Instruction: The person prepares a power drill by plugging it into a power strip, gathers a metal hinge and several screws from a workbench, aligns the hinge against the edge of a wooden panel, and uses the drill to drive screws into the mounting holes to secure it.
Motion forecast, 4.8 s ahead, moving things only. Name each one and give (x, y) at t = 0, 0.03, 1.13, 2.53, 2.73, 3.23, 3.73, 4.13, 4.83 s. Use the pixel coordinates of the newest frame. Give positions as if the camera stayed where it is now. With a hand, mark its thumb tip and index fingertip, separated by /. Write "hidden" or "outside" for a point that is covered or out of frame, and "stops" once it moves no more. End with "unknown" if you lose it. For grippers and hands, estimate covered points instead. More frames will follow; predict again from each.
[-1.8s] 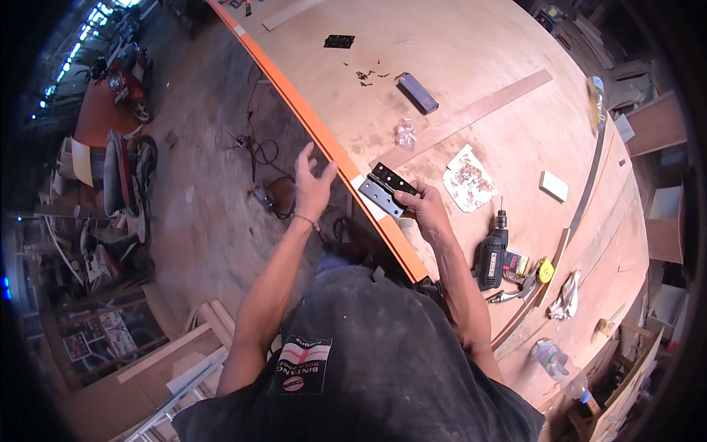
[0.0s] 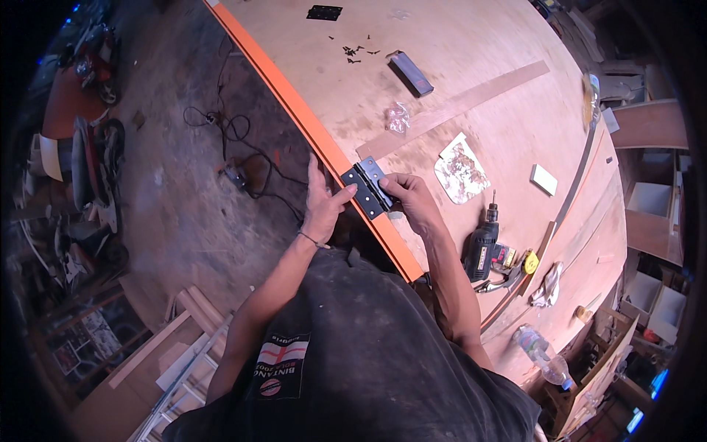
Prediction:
black metal hinge: (368, 187) (368, 187) (366, 187) (386, 183) (384, 189) (373, 184) stops
left hand: (355, 189)/(321, 151) (355, 188)/(321, 150) (352, 182)/(327, 152) (370, 144)/(363, 132) (326, 155)/(295, 137) (359, 188)/(327, 155) (361, 188)/(331, 156) (359, 188)/(329, 158) (369, 204)/(334, 162)
right hand: (383, 179)/(378, 186) (383, 179)/(377, 186) (378, 185)/(373, 185) (395, 186)/(397, 188) (393, 188)/(395, 192) (382, 183)/(387, 191) (380, 188)/(383, 194) stops

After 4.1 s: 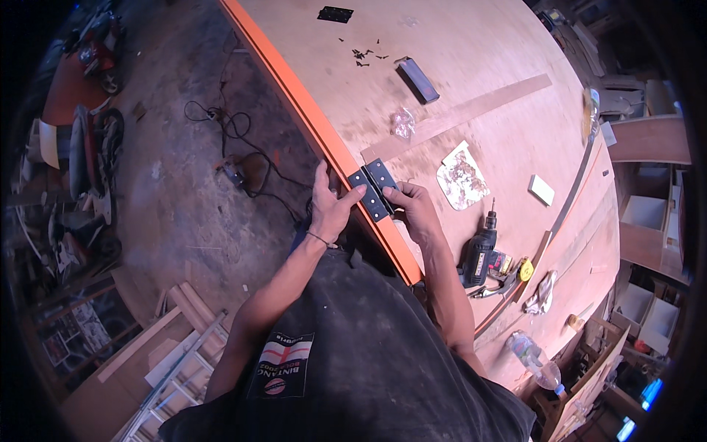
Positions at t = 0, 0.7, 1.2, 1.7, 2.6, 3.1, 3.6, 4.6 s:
left hand: (364, 189)/(335, 159) (373, 206)/(339, 163) (374, 207)/(339, 163) (374, 206)/(343, 164) (369, 191)/(346, 165) (359, 188)/(339, 163) (363, 191)/(340, 162) (345, 177)/(337, 162)
right hand: (386, 189)/(385, 196) (384, 194)/(383, 197) (384, 196)/(384, 198) (383, 195)/(385, 198) (372, 171)/(368, 175) (370, 173)/(369, 177) stops

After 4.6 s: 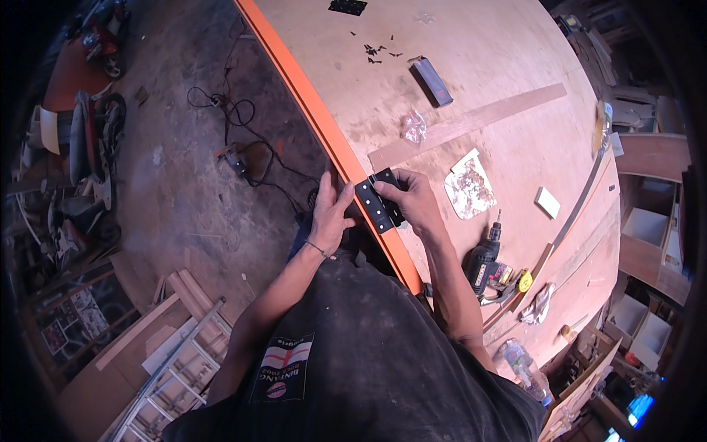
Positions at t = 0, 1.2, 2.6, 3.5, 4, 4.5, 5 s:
black corded power drill: (483, 261) (483, 261) (474, 269) (442, 416) (411, 333) (388, 304) (406, 328)
small black screw: hidden hidden hidden hidden hidden (335, 202) (367, 232)
left hand: (352, 183)/(344, 165) (364, 191)/(351, 168) (348, 161)/(311, 124) (381, 55)/(379, 50) (339, 160)/(353, 157) (324, 189)/(336, 198) (360, 222)/(372, 231)
right hand: (377, 185)/(377, 186) (448, 227)/(446, 220) (462, 285)/(478, 292) (403, 421)/(442, 399) (401, 381)/(449, 348) (371, 352)/(424, 319) (385, 371)/(440, 338)

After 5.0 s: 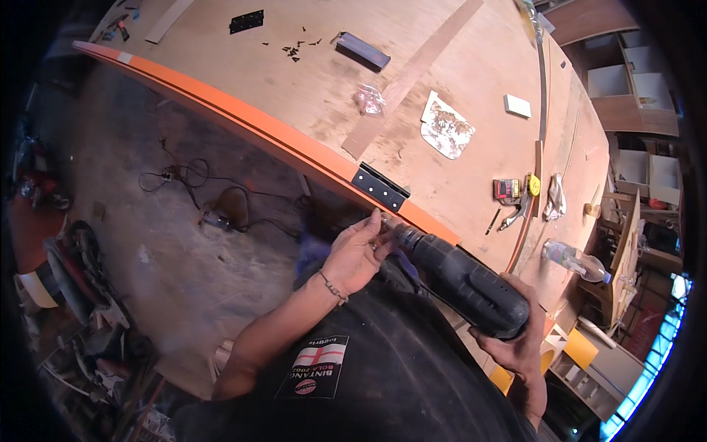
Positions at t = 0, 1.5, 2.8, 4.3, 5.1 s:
black corded power drill: (466, 284) (457, 221) (452, 216) (521, 198) (521, 273)
small black screw: (383, 218) (393, 200) hidden hidden (383, 196)
left hand: (372, 213)/(387, 215) (389, 211)/(397, 205) (379, 205)/(386, 178) (383, 203)/(381, 177) (293, 71)/(287, 62)
right hand: (471, 331)/(502, 276) (487, 273)/(486, 194) (480, 267)/(475, 189) (537, 265)/(563, 184) (514, 307)/(536, 282)

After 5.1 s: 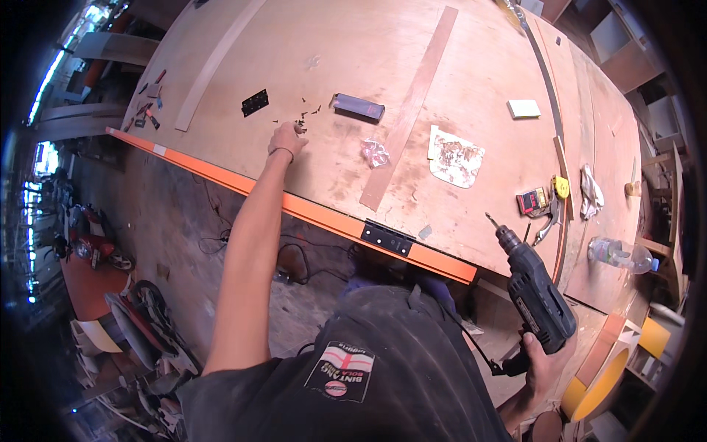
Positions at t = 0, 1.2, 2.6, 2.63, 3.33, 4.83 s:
black corded power drill: (538, 296) (462, 337) (478, 287) (478, 286) (475, 283) (466, 280)
small black screw: hidden (375, 273) (423, 250) stops
left hand: (309, 138)/(302, 131) (365, 269)/(377, 266) (421, 254)/(432, 245) stops
right hand: (531, 333)/(561, 301) (468, 385)/(503, 331) (496, 337)/(501, 267) (496, 336)/(501, 266) (494, 332)/(497, 259) (485, 329)/(489, 253)

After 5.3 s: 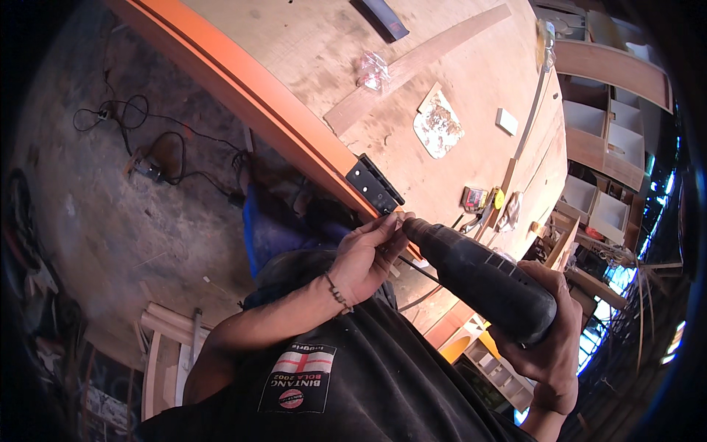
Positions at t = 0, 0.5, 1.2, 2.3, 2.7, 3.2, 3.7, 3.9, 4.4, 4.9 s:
black corded power drill: (486, 281) (483, 280) (483, 276) (477, 272) (462, 283) (518, 278) (475, 312) (470, 314) (410, 299) (340, 297)
left hand: (388, 218)/(401, 212) (386, 218)/(400, 214) (394, 224)/(350, 188) (392, 226)/(356, 188) (389, 214)/(358, 184) (308, 90)/(298, 50) (290, 4)/outside outside (216, 171)/(236, 157) (259, 250)/(263, 243)
right hand: (495, 330)/(521, 268) (494, 326)/(519, 264) (496, 326)/(517, 264) (492, 317)/(509, 259) (506, 312)/(484, 264) (516, 330)/(533, 277) (466, 342)/(472, 324) (463, 345)/(471, 328) (412, 359)/(445, 293) (353, 344)/(368, 279)

